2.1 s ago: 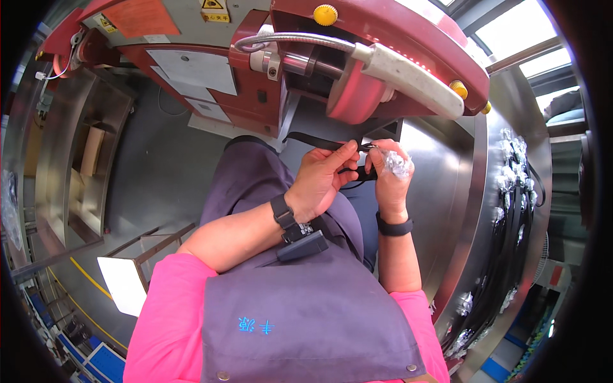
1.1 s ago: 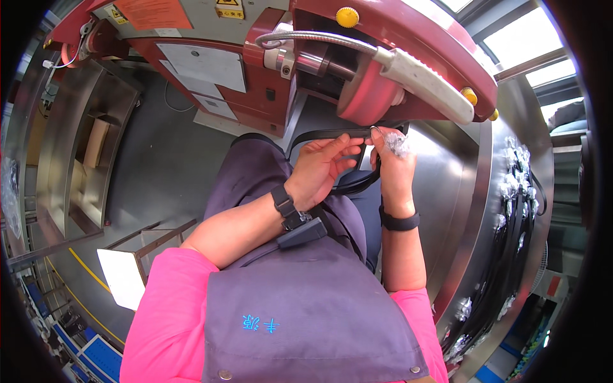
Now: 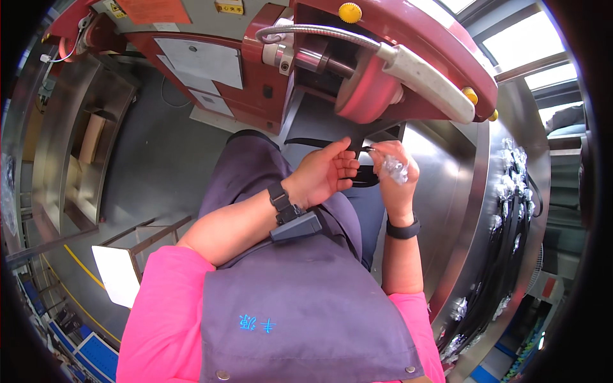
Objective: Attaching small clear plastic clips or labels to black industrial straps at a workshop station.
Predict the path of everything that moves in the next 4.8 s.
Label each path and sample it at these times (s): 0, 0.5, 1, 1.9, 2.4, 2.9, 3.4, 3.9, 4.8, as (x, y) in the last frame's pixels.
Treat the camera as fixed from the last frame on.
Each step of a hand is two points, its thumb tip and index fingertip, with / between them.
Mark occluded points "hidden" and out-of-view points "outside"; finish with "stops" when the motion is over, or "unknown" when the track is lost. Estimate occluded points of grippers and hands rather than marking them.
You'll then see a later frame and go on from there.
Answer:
bundle of black straps with plastic-wrapped clips: (364, 176) (351, 168) (351, 179) (352, 175) (361, 172) (371, 182) (369, 194) (403, 225) (285, 201)
left hand: (344, 142)/(352, 156) (336, 148)/(342, 142) (335, 142)/(343, 137) (336, 133)/(347, 134) (347, 134)/(358, 135) (355, 165)/(366, 155) (359, 232)/(388, 184) (340, 195)/(341, 192) (294, 218)/(288, 233)
right hand: (370, 157)/(375, 146) (364, 167)/(371, 159) (373, 143)/(374, 142) (372, 125)/(372, 125) (382, 129)/(382, 127) (389, 175)/(396, 166) (381, 194)/(389, 190) (477, 269)/(477, 262) (384, 169)/(383, 165)

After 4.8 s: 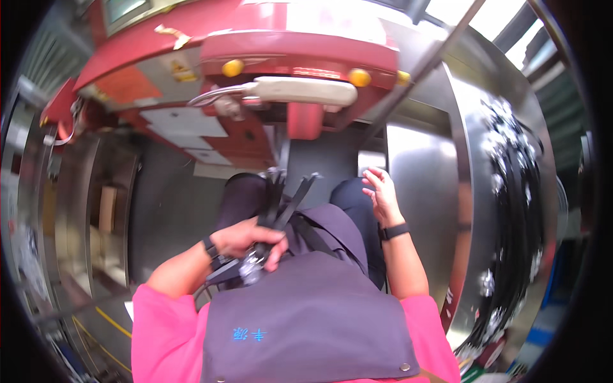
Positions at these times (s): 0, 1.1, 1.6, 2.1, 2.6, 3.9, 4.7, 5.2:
bundle of black straps with plastic-wrapped clips: (271, 222) (278, 173) (283, 164) (282, 163) (281, 163) (294, 170) (281, 162) (280, 162)
left hand: (282, 235)/(281, 250) (303, 172)/(308, 165) (306, 152)/(324, 152) (307, 149)/(323, 149) (306, 148)/(323, 148) (311, 170)/(320, 168) (306, 155)/(313, 151) (303, 149)/(318, 148)
right hand: (367, 172)/(368, 168) (331, 174)/(333, 167) (335, 142)/(333, 141) (333, 136)/(330, 136) (332, 134)/(329, 133) (347, 185)/(338, 174) (334, 146)/(334, 145) (332, 138)/(332, 137)

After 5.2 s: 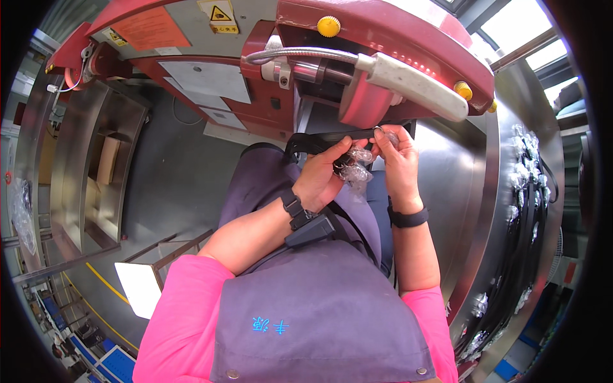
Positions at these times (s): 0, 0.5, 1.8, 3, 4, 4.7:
bundle of black straps with plastic-wrapped clips: (316, 145) (314, 144) (330, 159) (318, 153) (324, 170) (335, 180)
left hand: (347, 136)/(361, 139) (347, 136)/(361, 138) (352, 156)/(366, 159) (347, 155)/(351, 149) (362, 188)/(368, 180) (366, 201)/(371, 194)
right hand: (378, 131)/(377, 130) (378, 129)/(378, 127) (409, 149)/(397, 157) (375, 159)/(376, 149) (385, 194)/(389, 187) (386, 208)/(389, 202)

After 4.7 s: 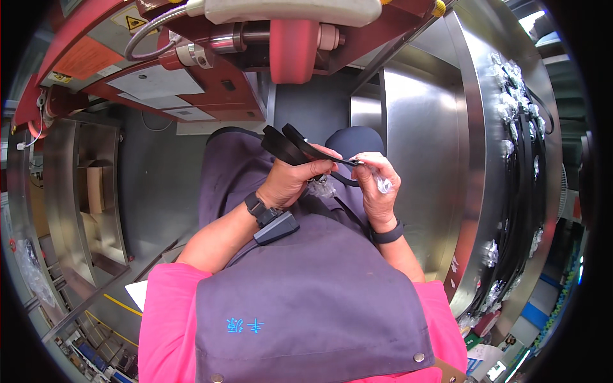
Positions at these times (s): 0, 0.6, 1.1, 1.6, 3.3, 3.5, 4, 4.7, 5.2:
bundle of black straps with plastic-wrapped clips: (292, 148) (268, 123) (264, 117) (265, 116) (271, 122) (264, 122) (262, 117) (263, 116) (267, 114)
left hand: (331, 163)/(336, 155) (302, 116)/(309, 109) (297, 103)/(306, 98) (294, 101)/(305, 97) (301, 121)/(304, 111) (298, 118)/(301, 110) (295, 102)/(309, 101) (294, 100)/(309, 97) (303, 96)/(315, 94)
right hand: (357, 166)/(359, 159) (336, 107)/(336, 104) (330, 86)/(328, 86) (327, 81)/(324, 81) (333, 128)/(338, 116) (331, 112)/(333, 107) (327, 87)/(326, 86) (326, 80)/(325, 79) (335, 78)/(334, 77)

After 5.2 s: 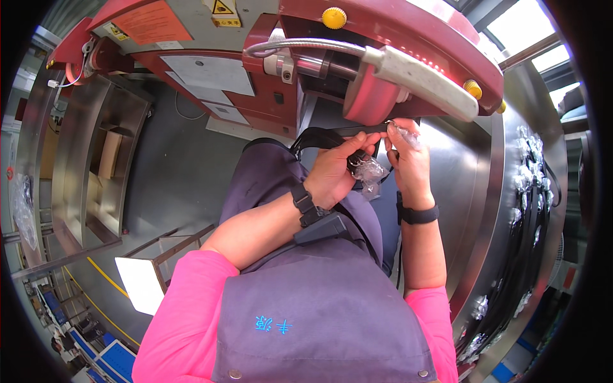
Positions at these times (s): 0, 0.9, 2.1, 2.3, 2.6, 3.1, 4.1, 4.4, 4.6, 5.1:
bundle of black straps with plastic-wrapped clips: (324, 140) (326, 158) (337, 164) (337, 165) (336, 164) (324, 157) (319, 141) (320, 139) (320, 138) (331, 138)
left hand: (361, 134)/(371, 135) (353, 163)/(358, 164) (367, 172)/(369, 164) (367, 172)/(368, 168) (366, 171)/(368, 170) (354, 158)/(354, 158) (350, 137)/(356, 141) (350, 134)/(359, 137) (350, 133)/(358, 135) (363, 134)/(369, 137)
right hand: (392, 125)/(391, 124) (405, 170)/(401, 171) (411, 172)/(403, 185) (412, 172)/(404, 186) (411, 172)/(403, 186) (390, 173)/(387, 170) (385, 131)/(383, 134) (386, 126)/(383, 126) (385, 125)/(383, 125) (401, 128)/(398, 131)

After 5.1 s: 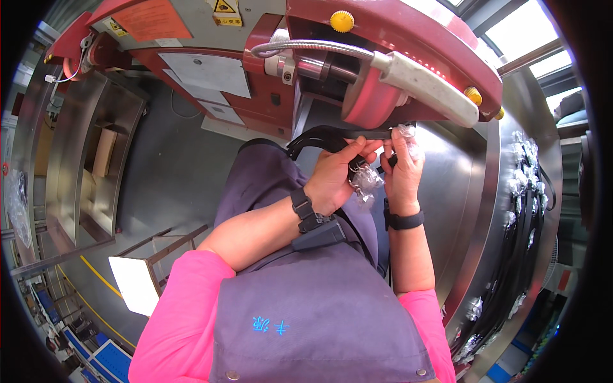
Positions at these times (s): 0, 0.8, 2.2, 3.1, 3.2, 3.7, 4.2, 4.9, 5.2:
bundle of black straps with plastic-wrapped clips: (328, 140) (333, 152) (319, 142) (322, 140) (323, 140) (332, 154) (320, 148) (320, 143) (320, 143)
left hand: (360, 137)/(365, 139) (347, 153)/(360, 153) (348, 137)/(358, 140) (354, 136)/(362, 138) (356, 134)/(364, 136) (348, 156)/(357, 163) (347, 154)/(352, 147) (351, 138)/(358, 141) (351, 137)/(361, 137)
right hand: (397, 131)/(395, 134) (355, 181)/(358, 172) (382, 130)/(381, 130) (388, 128)/(386, 127) (390, 128)/(389, 128) (367, 180)/(366, 170) (375, 164)/(380, 159) (382, 133)/(381, 132) (381, 129)/(380, 129)

